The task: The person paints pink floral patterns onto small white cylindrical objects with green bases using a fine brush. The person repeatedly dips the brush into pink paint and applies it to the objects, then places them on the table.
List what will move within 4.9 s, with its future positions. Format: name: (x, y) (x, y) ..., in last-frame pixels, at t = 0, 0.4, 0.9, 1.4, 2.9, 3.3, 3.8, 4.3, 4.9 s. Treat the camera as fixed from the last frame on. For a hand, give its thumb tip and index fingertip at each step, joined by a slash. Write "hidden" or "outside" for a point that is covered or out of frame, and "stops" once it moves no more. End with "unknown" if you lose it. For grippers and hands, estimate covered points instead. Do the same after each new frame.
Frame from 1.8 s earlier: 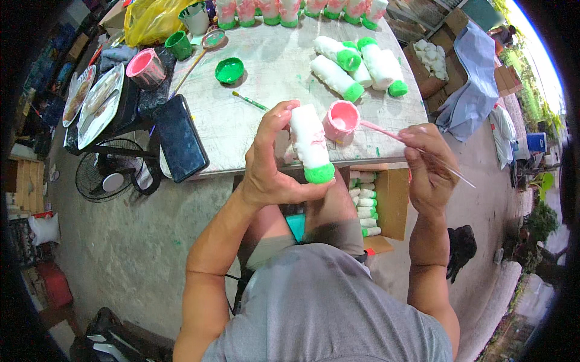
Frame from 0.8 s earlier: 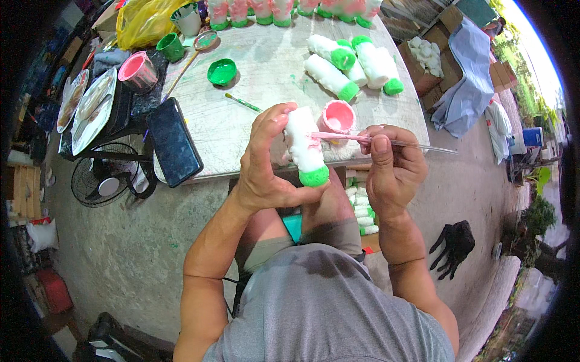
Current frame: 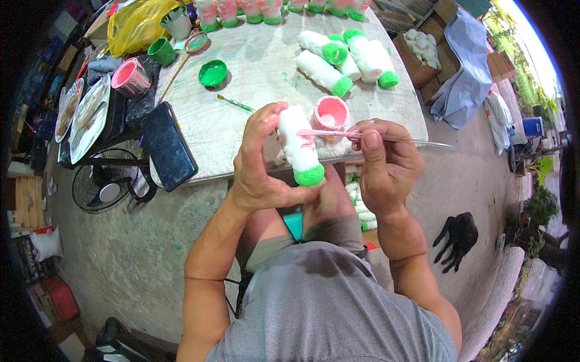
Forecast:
white candle with green base: (299, 145) (299, 146) (298, 145) (300, 146) (297, 146) (294, 141) (294, 154) (303, 171) (298, 153)
fine paintbrush with pink-stained clear handle: (377, 138) (380, 152) (377, 150) (377, 148) (388, 158) (384, 163) (381, 160) (339, 125) (401, 148)
right hand: (366, 136)/(364, 128) (377, 148)/(373, 142) (370, 148)/(367, 144) (373, 144)/(369, 141) (389, 157)/(382, 150) (388, 165)/(383, 157) (377, 209)/(380, 168) (310, 214)/(329, 130) (393, 196)/(395, 156)

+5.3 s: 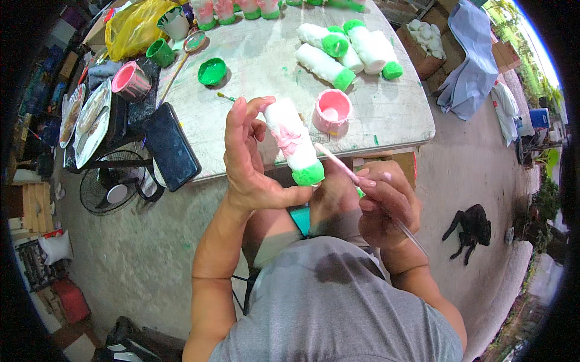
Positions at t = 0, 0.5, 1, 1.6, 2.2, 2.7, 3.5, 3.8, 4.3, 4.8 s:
white candle with green base: (294, 142) (295, 143) (296, 144) (294, 145) (290, 146) (292, 148) (292, 149) (292, 149) (293, 149) (293, 167)
fine paintbrush with pink-stained clear handle: (372, 194) (357, 203) (363, 205) (375, 202) (375, 144) (374, 145) (375, 143) (377, 141) (374, 139) (370, 130)
left hand: (311, 181)/(239, 97) (313, 178)/(247, 99) (312, 182)/(252, 100) (309, 184)/(245, 101) (297, 184)/(257, 95) (302, 185)/(255, 97) (302, 188)/(254, 98) unknown
right hand: (359, 191)/(364, 179) (338, 200)/(345, 188) (340, 199)/(350, 189) (353, 197)/(360, 187) (394, 142)/(377, 138) (373, 143)/(362, 136) (379, 140)/(365, 134) (382, 137)/(369, 133) (381, 136)/(368, 132) (335, 217)/(360, 129)

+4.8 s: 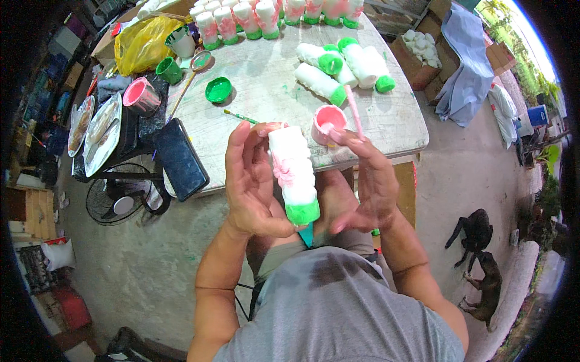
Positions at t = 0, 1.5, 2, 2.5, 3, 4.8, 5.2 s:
white candle with green base: (294, 176) (288, 154) (284, 154) (287, 156) (286, 156) (277, 157) (278, 158)
fine paintbrush with pink-stained clear handle: (362, 140) (387, 200) (353, 212) (352, 215) (350, 214) (366, 185) (360, 200)
left hand: (304, 235)/(241, 120) (307, 184)/(247, 122) (305, 180)/(251, 122) (303, 181)/(253, 121) (304, 182)/(252, 119) (289, 190)/(236, 112) (290, 189)/(238, 111)
right hand: (333, 221)/(352, 140) (372, 215)/(375, 189) (333, 215)/(339, 200) (329, 210)/(337, 199) (330, 208)/(335, 197) (362, 188)/(359, 179) (339, 197)/(343, 191)

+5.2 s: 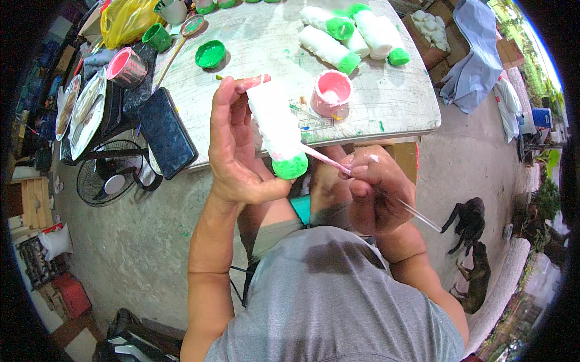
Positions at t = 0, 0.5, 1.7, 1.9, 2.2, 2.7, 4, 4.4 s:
white candle with green base: (276, 129) (277, 130) (267, 133) (269, 134) (269, 135) (270, 134) (272, 137) (271, 158)
fine paintbrush with pink-stained clear handle: (372, 184) (370, 187) (381, 152) (375, 151) (372, 145) (375, 142) (370, 157) (355, 114)
left hand: (289, 166)/(230, 73) (293, 166)/(236, 74) (291, 175)/(233, 91) (292, 176)/(233, 90) (293, 177)/(234, 90) (295, 178)/(235, 90) (293, 179)/(234, 91) (291, 228)/(234, 98)
right hand: (348, 178)/(353, 172) (340, 180)/(349, 172) (387, 150)/(375, 145) (378, 144)/(367, 143) (369, 136)/(361, 139) (372, 129)/(364, 135) (372, 153)/(362, 150) (323, 211)/(343, 121)

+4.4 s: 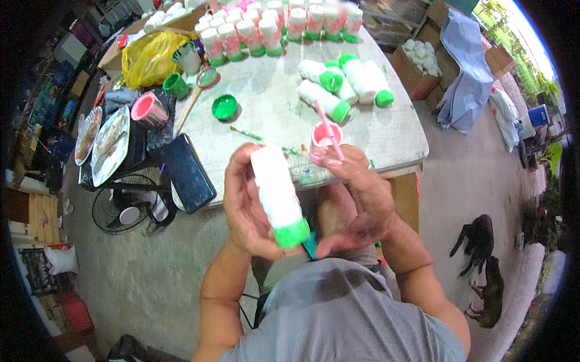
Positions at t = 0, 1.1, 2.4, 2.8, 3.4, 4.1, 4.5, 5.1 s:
white candle with green base: (279, 196) (285, 172) (286, 171) (286, 171) (288, 176) (288, 181) stops
fine paintbrush with pink-stained clear handle: (342, 158) (393, 201) (360, 207) (354, 198) (358, 169) (363, 165) (362, 177) (364, 176)
left hand: (296, 252)/(248, 148) (305, 200)/(239, 138) (305, 197)/(249, 128) (303, 198)/(251, 128) (301, 206)/(254, 133) (299, 210)/(258, 138) (298, 212)/(260, 138) (301, 215)/(262, 138)
right hand: (322, 237)/(331, 165) (390, 233)/(381, 185) (343, 208)/(344, 199) (343, 198)/(338, 194) (357, 166)/(347, 163) (356, 163)/(348, 161) (355, 175)/(347, 172) (354, 173)/(348, 169)

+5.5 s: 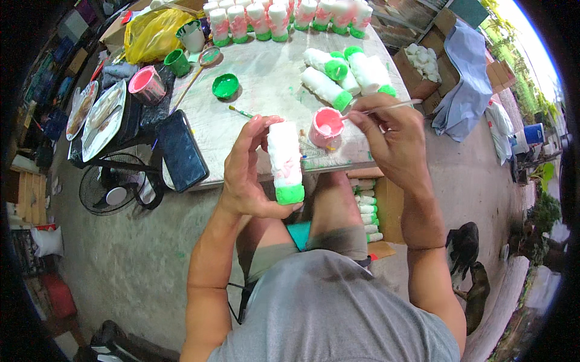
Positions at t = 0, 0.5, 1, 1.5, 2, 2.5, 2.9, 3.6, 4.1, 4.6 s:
fine paintbrush with pink-stained clear handle: (376, 110) (383, 110) (393, 121) (361, 155) (360, 150) (361, 151) (356, 159) (366, 151) (348, 200) (358, 148)
left hand: (295, 199)/(260, 114) (294, 200)/(261, 113) (297, 198)/(262, 112) (293, 199)/(262, 114) (295, 199)/(263, 114) (297, 199)/(263, 113) (298, 199)/(265, 114) (302, 195)/(273, 117) stops
right hand: (352, 118)/(358, 114) (363, 118)/(364, 111) (390, 120)/(388, 115) (355, 154)/(351, 149) (354, 149)/(350, 145) (360, 148)/(354, 143) (346, 158)/(348, 149) (352, 151)/(349, 149) (322, 196)/(326, 184) (349, 147)/(346, 144)

